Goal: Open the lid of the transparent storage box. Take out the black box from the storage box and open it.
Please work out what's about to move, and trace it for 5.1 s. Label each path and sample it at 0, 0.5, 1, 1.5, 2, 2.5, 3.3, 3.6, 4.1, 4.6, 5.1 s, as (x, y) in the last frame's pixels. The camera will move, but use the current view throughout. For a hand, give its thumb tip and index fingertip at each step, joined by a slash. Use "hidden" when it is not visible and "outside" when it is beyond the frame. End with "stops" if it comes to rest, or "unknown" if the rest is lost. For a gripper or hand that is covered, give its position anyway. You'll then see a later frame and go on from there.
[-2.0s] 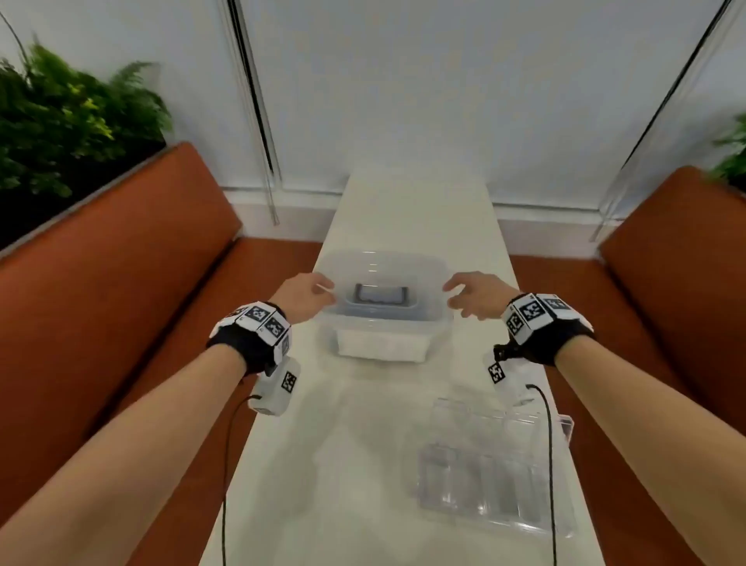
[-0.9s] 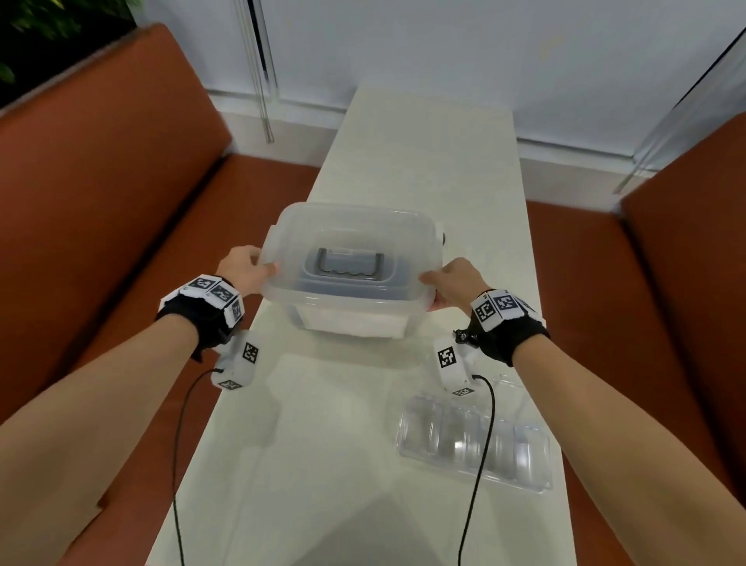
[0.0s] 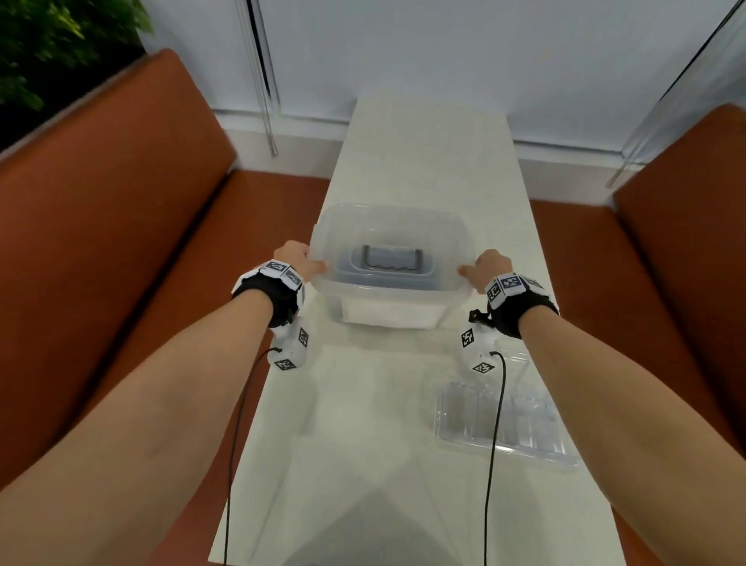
transparent lid with gray handle: (393, 252) (413, 197) (599, 226) (529, 283) (513, 303) (507, 305) (508, 298) (506, 301) (498, 304) stops
left hand: (326, 266)/(316, 263) (326, 214)/(318, 188) (446, 244)/(442, 231) (443, 306)/(438, 301) (442, 304)/(436, 297) (442, 303)/(435, 295) (445, 305)/(438, 300) (444, 304)/(438, 299) (445, 305)/(438, 297) (370, 246)/(367, 243) (348, 235)/(337, 224)
right hand: (459, 267)/(475, 275) (508, 209)/(514, 207) (675, 236)/(677, 231) (587, 298)/(586, 303) (574, 343)/(578, 354) (557, 347)/(545, 314) (554, 348)/(537, 321) (551, 353)/(530, 328) (561, 285)/(548, 278) (444, 232)/(432, 224) (421, 264)/(432, 261)

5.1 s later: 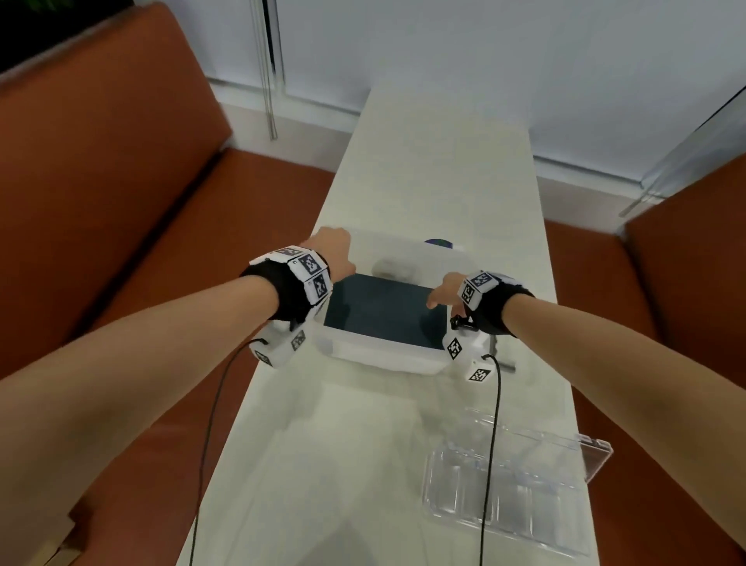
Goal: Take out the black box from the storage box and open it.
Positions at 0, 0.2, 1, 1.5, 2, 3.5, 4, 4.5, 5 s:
black hinged box: (386, 310) (381, 309) (390, 307) (393, 297) (442, 280) (325, 459) (341, 440) stops
left hand: (349, 265)/(337, 249) (316, 262)/(307, 267) (323, 272)/(309, 263) (323, 271)/(308, 262) (340, 231)/(325, 208) (275, 458)/(261, 461) (286, 441)/(272, 438) (295, 432)/(274, 429) (293, 456)/(275, 436)
right hand: (428, 305)/(441, 299) (418, 311)/(430, 305) (424, 290)/(447, 286) (414, 282)/(454, 268) (485, 269)/(521, 257) (367, 500)/(387, 481) (392, 471)/(419, 439) (400, 501)/(428, 438) (387, 476)/(404, 474)

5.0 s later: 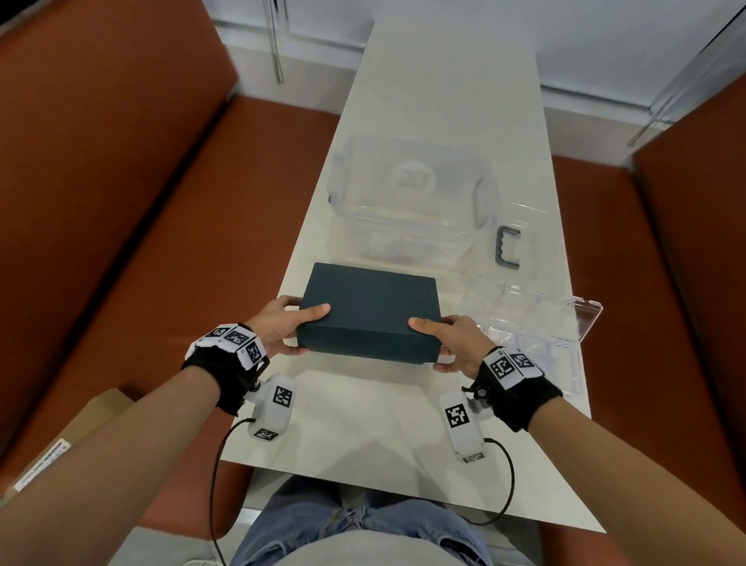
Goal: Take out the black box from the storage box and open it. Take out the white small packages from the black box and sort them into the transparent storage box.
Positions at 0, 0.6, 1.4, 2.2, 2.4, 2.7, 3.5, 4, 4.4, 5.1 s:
black hinged box: (369, 313) (374, 324) (376, 300) (377, 303) (378, 304) (377, 303) (383, 291) stops
left hand: (329, 312)/(311, 307) (340, 244)/(326, 278) (340, 207)/(319, 211) (320, 235)/(316, 220) (324, 234)/(316, 221) (319, 232)/(319, 218) (324, 229)/(315, 187) (353, 313)/(356, 305) (378, 337)/(370, 287) (358, 313)/(368, 299)
right hand: (409, 324)/(423, 331) (430, 263)/(429, 281) (440, 210)/(444, 216) (450, 214)/(448, 218) (451, 216)/(450, 216) (461, 232)/(455, 215) (469, 228)/(473, 203) (399, 314)/(385, 309) (380, 341)/(374, 300) (402, 321)/(389, 312)

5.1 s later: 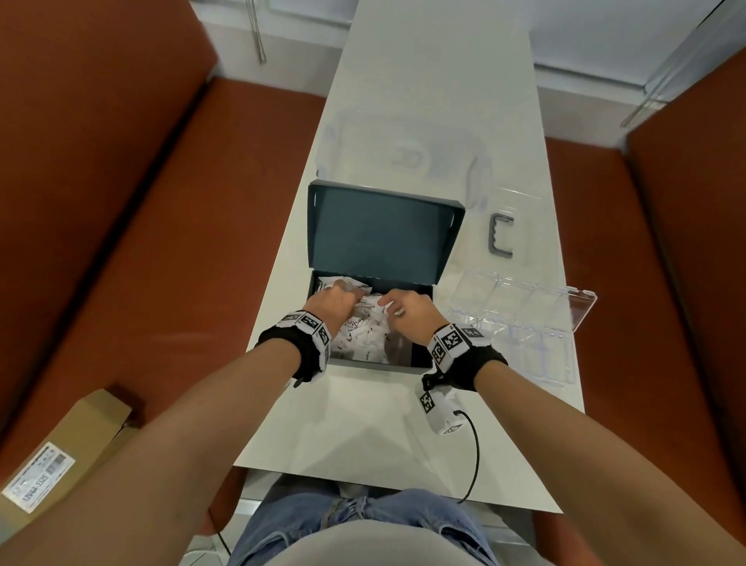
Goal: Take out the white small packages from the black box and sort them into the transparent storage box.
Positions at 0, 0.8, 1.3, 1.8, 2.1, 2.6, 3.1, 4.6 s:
bunch of small white packets: (366, 306) (375, 268) (360, 253) (297, 291) (294, 289) (300, 299) (299, 301) (408, 258)
left hand: (348, 308)/(358, 293) (376, 271)/(381, 261) (363, 254)/(360, 241) (312, 287)/(316, 277) (310, 284)/(309, 276) (322, 278)/(317, 282) (320, 281)/(312, 286) (416, 247)/(428, 244)
right hand: (394, 316)/(380, 307) (384, 263)/(374, 257) (366, 257)/(379, 248) (359, 339)/(330, 316) (349, 344)/(335, 316) (334, 350)/(332, 330) (336, 336)/(332, 328) (412, 252)/(433, 213)

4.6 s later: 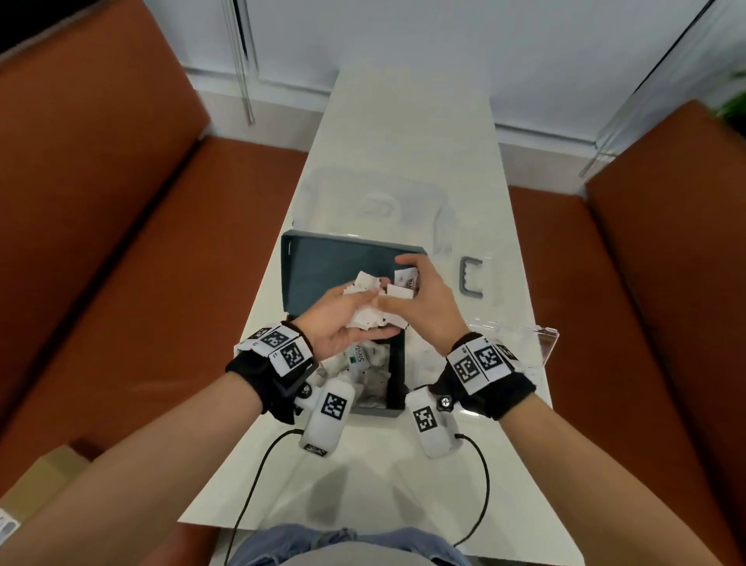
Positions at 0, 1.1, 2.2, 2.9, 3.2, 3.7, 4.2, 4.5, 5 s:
bunch of small white packets: (373, 301) (388, 298) (388, 321) (401, 317) (409, 320) (398, 320) (398, 319) stops
white Stevia packet with green logo: (406, 278) (460, 315) (426, 386) stops
small white packet with dark print: hidden hidden hidden (420, 310) (436, 314) (470, 347) (458, 386) (458, 390) (455, 393)
left hand: (381, 290)/(392, 288) (401, 303)/(398, 292) (401, 325)/(397, 315) (417, 323)/(412, 313) (435, 331)/(429, 317) (424, 329)/(423, 315) (422, 327)/(422, 315) (420, 330)/(420, 318) (416, 331)/(416, 319)
right hand: (376, 296)/(395, 259) (472, 302)/(463, 301) (440, 364)/(424, 362) (451, 301)/(442, 288) (446, 312)/(441, 307) (484, 335)/(471, 335) (471, 372)/(458, 373) (472, 374)/(458, 373) (470, 379)/(458, 383)

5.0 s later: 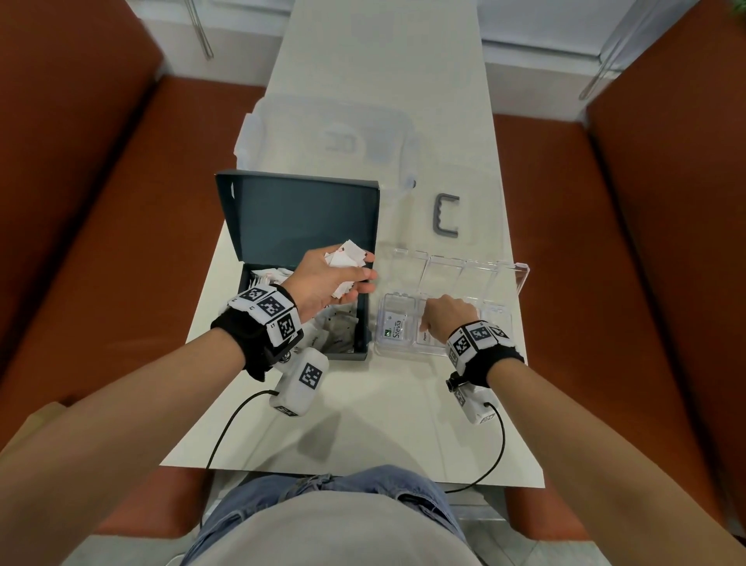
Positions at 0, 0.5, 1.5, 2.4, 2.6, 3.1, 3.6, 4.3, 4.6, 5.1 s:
bunch of small white packets: (345, 264) (344, 264) (358, 271) (376, 266) (379, 265) (376, 268) (372, 267) (361, 257) (367, 261) (373, 265)
small white packet with pink print: hidden hidden (379, 256) (474, 319) (458, 333) (456, 337) stops
small white packet with pink print: hidden hidden hidden hidden hidden hidden hidden (402, 255) (464, 281) (458, 327)
left hand: (370, 273)/(372, 260) (370, 273)/(370, 259) (365, 254)/(382, 262) (394, 276)/(395, 260) (397, 276)/(396, 261) (394, 279)/(393, 264) (390, 270)/(389, 263) (385, 268)/(388, 250) (390, 265)/(394, 253) (396, 272)/(400, 258)
right hand: (438, 320)/(428, 324) (440, 325)/(432, 329) (357, 270)/(370, 252) (479, 302)/(467, 307) (468, 318)/(452, 322) (473, 323)/(455, 318) (475, 319)/(463, 322) (412, 246)/(407, 246) (473, 270)/(464, 267) (470, 323)/(454, 325)

